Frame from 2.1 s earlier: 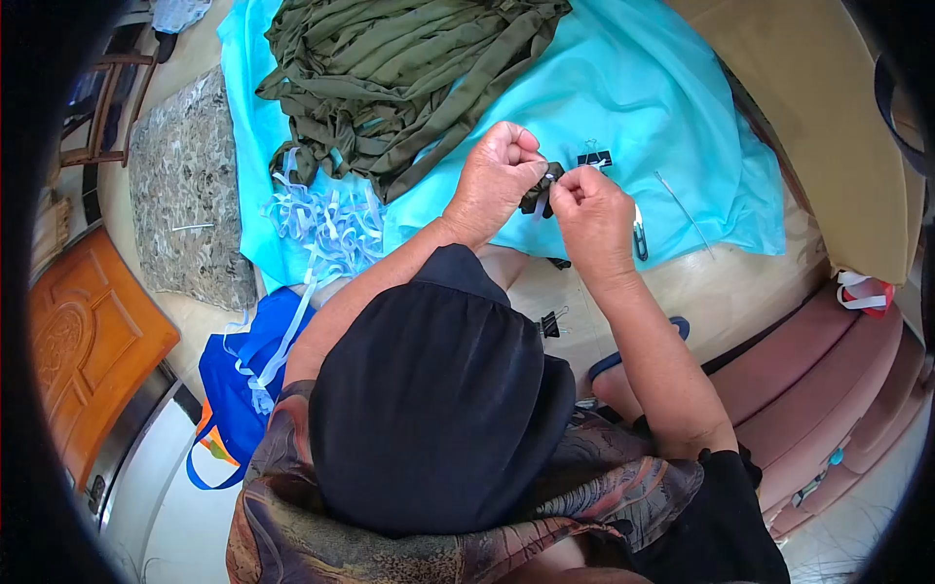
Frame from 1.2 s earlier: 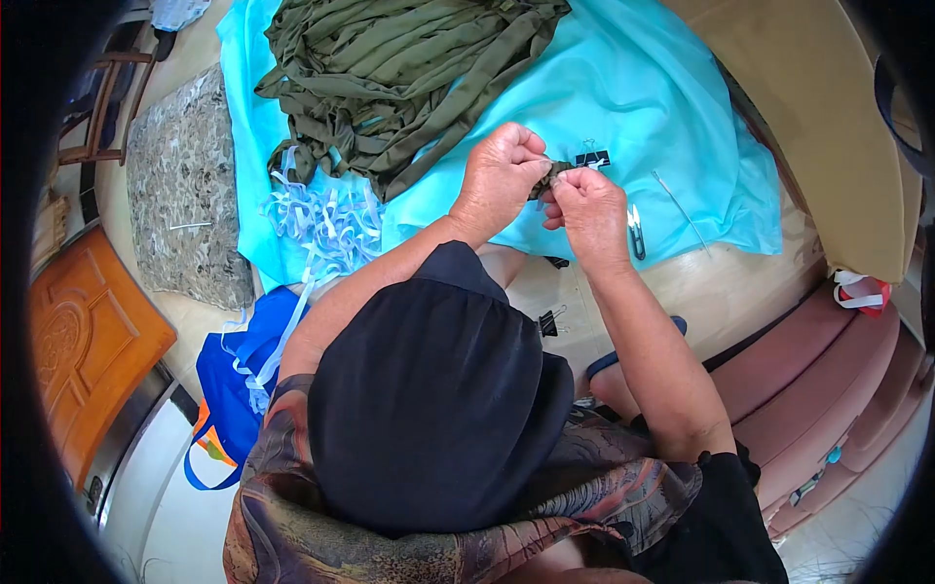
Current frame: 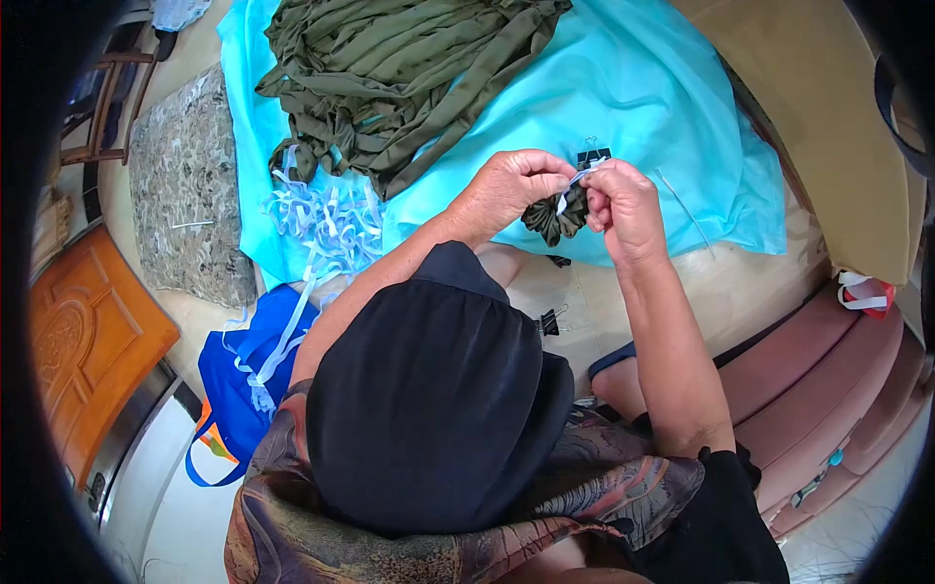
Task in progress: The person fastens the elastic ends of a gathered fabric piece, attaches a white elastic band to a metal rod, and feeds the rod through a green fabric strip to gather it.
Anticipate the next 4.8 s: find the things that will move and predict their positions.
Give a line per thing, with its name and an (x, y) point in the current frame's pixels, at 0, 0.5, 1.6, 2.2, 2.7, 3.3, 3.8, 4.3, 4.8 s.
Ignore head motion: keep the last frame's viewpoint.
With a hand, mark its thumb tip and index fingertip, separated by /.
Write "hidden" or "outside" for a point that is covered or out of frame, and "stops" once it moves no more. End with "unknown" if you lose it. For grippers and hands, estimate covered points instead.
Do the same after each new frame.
green gathered fabric scrunchie: (555, 215) (545, 206) (553, 213) (544, 211) (531, 208) (554, 213) (578, 204) hidden hidden
left hand: (564, 182)/(573, 179) (556, 171)/(552, 177) (556, 171)/(554, 173) (556, 163)/(554, 169) (541, 159)/(539, 164) (564, 167)/(569, 171) (565, 185)/(578, 175) (568, 195)/(570, 191) (548, 186)/(547, 190)
right hand: (591, 174)/(592, 182) (550, 207)/(572, 209) (577, 193)/(597, 200) (565, 178)/(573, 190) (543, 206)/(557, 215) (576, 216)/(579, 189) (599, 211)/(601, 200) unknown

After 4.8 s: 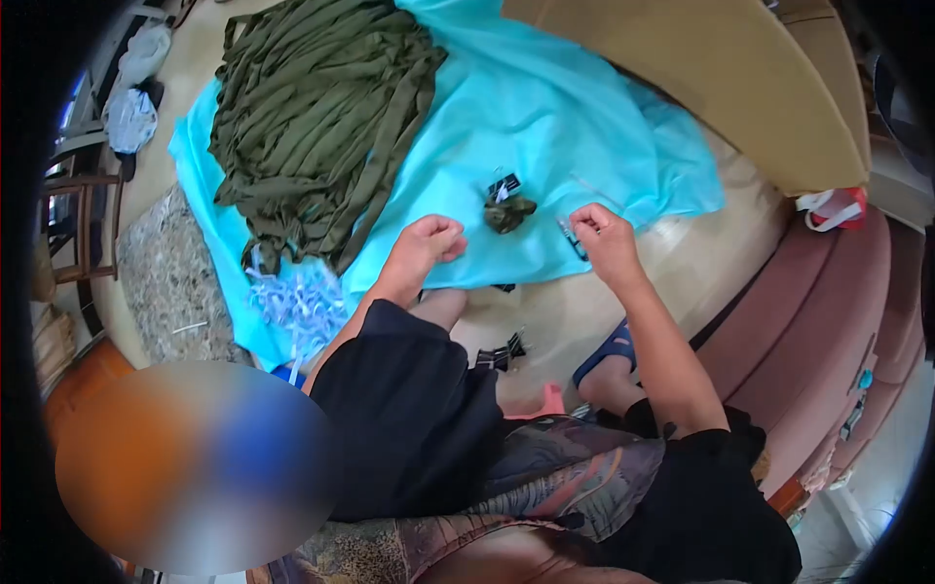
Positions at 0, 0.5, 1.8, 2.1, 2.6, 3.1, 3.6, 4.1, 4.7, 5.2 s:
green gathered fabric scrunchie: (508, 213) (508, 213) (455, 279) (453, 285) (450, 290) (445, 277) (451, 270) (451, 280) (455, 275) (450, 258)
black binder clip: (504, 187) (504, 185) (488, 244) (489, 249) (488, 251) (512, 194) (505, 177) stops
left hand: (456, 228)/(460, 231) (481, 227)/(477, 214) (467, 266)/(474, 253) (467, 273)/(475, 257) (477, 264)/(474, 267) (466, 246)/(462, 251) (466, 235)/(467, 241) (474, 248)/(474, 236) (476, 254)/(472, 238) (452, 231)/(461, 229)
right hand: (574, 225)/(572, 223) (523, 218)/(525, 200) (513, 223)/(492, 230) (509, 229)/(492, 221) (506, 241)/(498, 222) (518, 197)/(531, 179) (469, 226)/(466, 223) (471, 227)/(467, 223) (467, 236)/(462, 235) (468, 207)/(464, 209)

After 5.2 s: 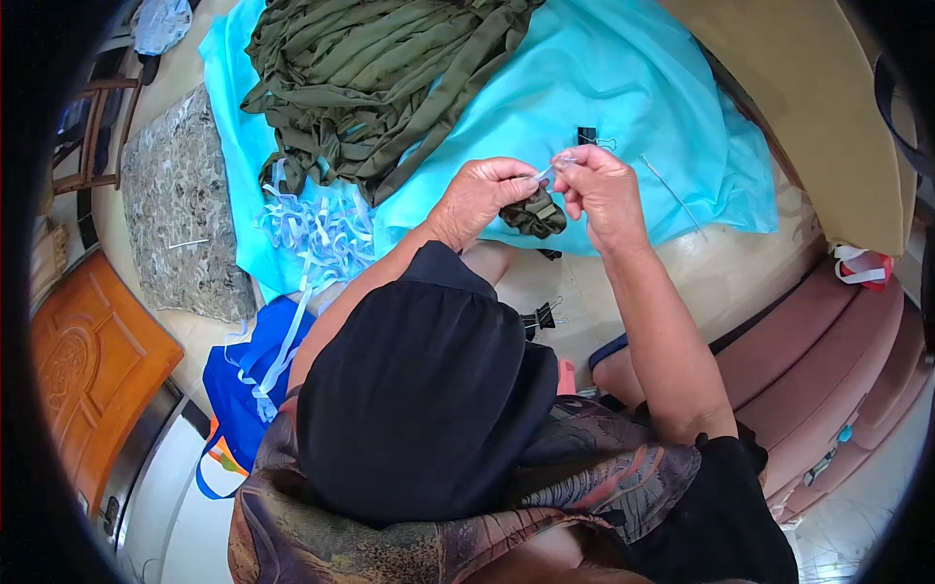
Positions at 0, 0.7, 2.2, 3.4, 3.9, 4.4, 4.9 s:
green gathered fabric scrunchie: (533, 213) (526, 203) (524, 202) (515, 203) (513, 205) (528, 219) (515, 206)
left hand: (535, 183)/(541, 183) (527, 166)/(531, 162) (530, 172)/(528, 171) (517, 166)/(511, 171) (521, 170)/(517, 167) (528, 184)/(527, 179) (519, 173)/(514, 167)
right hand: (560, 162)/(554, 163) (556, 156)/(549, 153) (551, 178)/(547, 165) (539, 191)/(547, 189) (540, 192)/(545, 189) (544, 187)/(549, 188) (531, 186)/(537, 180)

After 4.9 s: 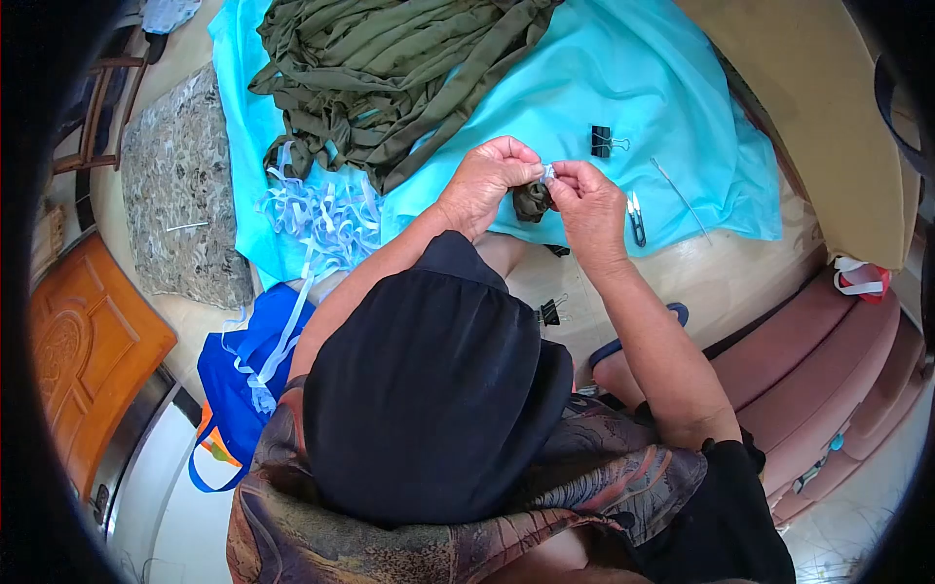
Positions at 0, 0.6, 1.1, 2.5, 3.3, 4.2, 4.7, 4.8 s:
green gathered fabric scrunchie: (532, 200) (530, 201) (533, 203) (718, 149) hidden hidden hidden hidden
thin metal rod: (682, 199) (682, 199) (682, 199) (682, 199) (682, 199) (660, 201) (744, 230) (720, 224)
long white elastic band: (321, 215) (321, 215) (321, 215) (321, 215) (321, 215) (308, 217) (307, 228) (274, 251)
left hand: (538, 167)/(533, 160) (539, 167)/(533, 166) (519, 153)/(510, 152) (546, 192)/(548, 177) (411, 113)/(413, 112) (324, 223)/(324, 222) (316, 177)/(316, 180) (321, 169)/(323, 169)
right hand: (548, 180)/(554, 176) (553, 180)/(559, 187) (552, 246)/(560, 245) (732, 180)/(733, 169) (637, 240)/(637, 234) (675, 211)/(674, 208) (730, 217)/(722, 207) (730, 227)/(722, 212)

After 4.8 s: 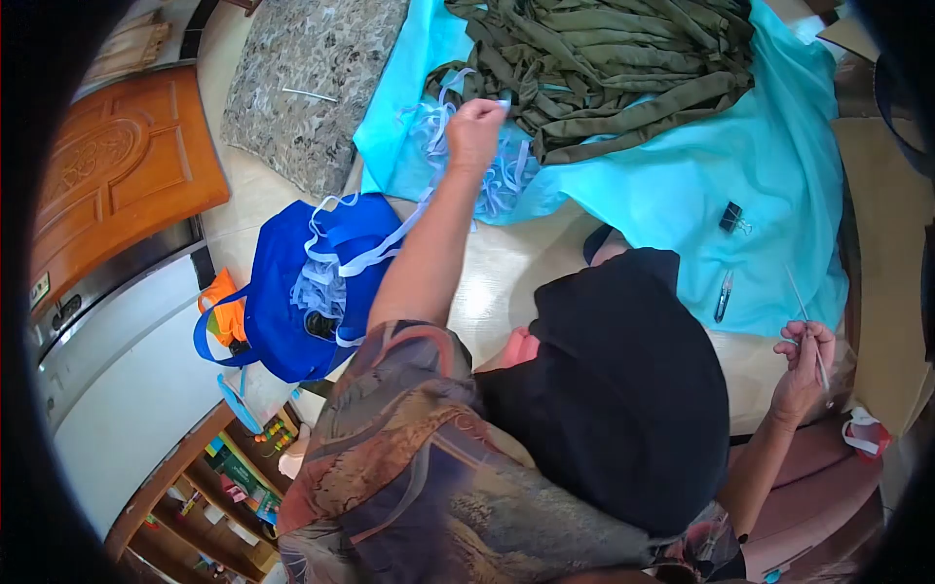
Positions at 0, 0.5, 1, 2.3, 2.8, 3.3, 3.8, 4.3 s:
thin metal rod: (809, 327) (767, 312) (767, 327) (777, 314) (735, 276) (723, 271) stops
long white elastic band: (475, 153) (480, 187) (540, 204) (756, 242) (668, 195) (653, 190) (655, 192) (642, 187)
left hand: (500, 111)/(500, 112) (612, 225)/(610, 220) (608, 189)/(596, 184) (752, 236)/(744, 240) (743, 227)/(734, 235) (730, 221)/(718, 228) (724, 220)/(714, 228) (720, 222)/(709, 228)
right hand: (811, 333)/(809, 320) (745, 369)/(746, 333) (746, 359)/(743, 344) (765, 309)/(765, 301) (725, 274)/(719, 265) (713, 270)/(710, 264) stops

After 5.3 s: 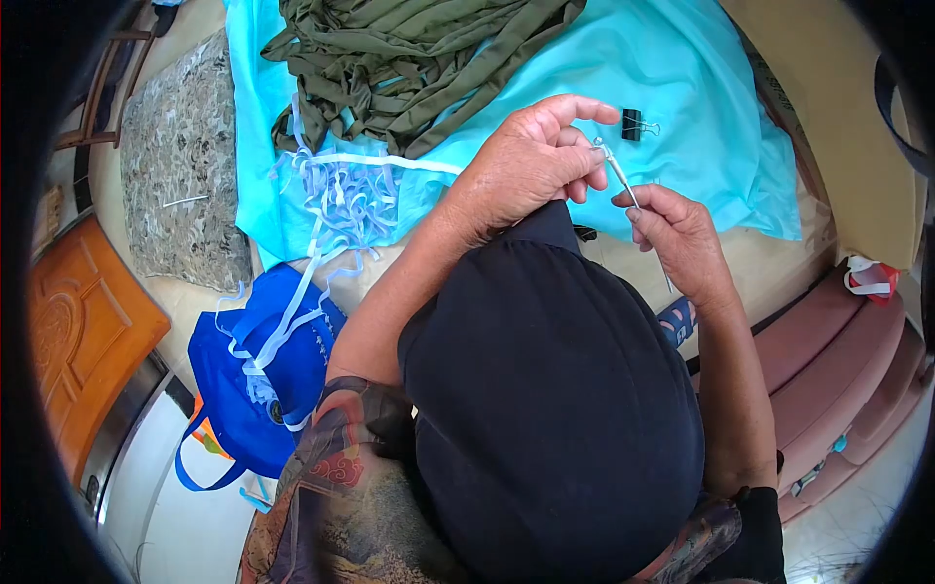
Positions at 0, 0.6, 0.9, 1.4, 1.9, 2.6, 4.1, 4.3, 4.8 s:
thin metal rod: (637, 209) (633, 210) (642, 209) (647, 208) (623, 181) (625, 177) (705, 211) (755, 275) (763, 228)
long white elastic band: (365, 169) (361, 172) (361, 171) (361, 172) (362, 174) (366, 175) (504, 199) (487, 192) (579, 132)
left hand: (604, 153)/(614, 129) (596, 165)/(606, 155) (595, 163)/(602, 152) (589, 154)/(595, 155) (612, 166)/(609, 167) (616, 165)/(607, 175) (489, 203)/(484, 207) (446, 196)/(443, 199) (524, 126)/(534, 118)
right hand: (634, 215)/(618, 206) (629, 219)/(615, 213) (636, 212)/(621, 212) (640, 204)/(624, 206) (622, 175)/(622, 187) (629, 173)/(623, 188) (705, 195)/(696, 200) (764, 221)/(757, 221) (758, 219)/(752, 220)

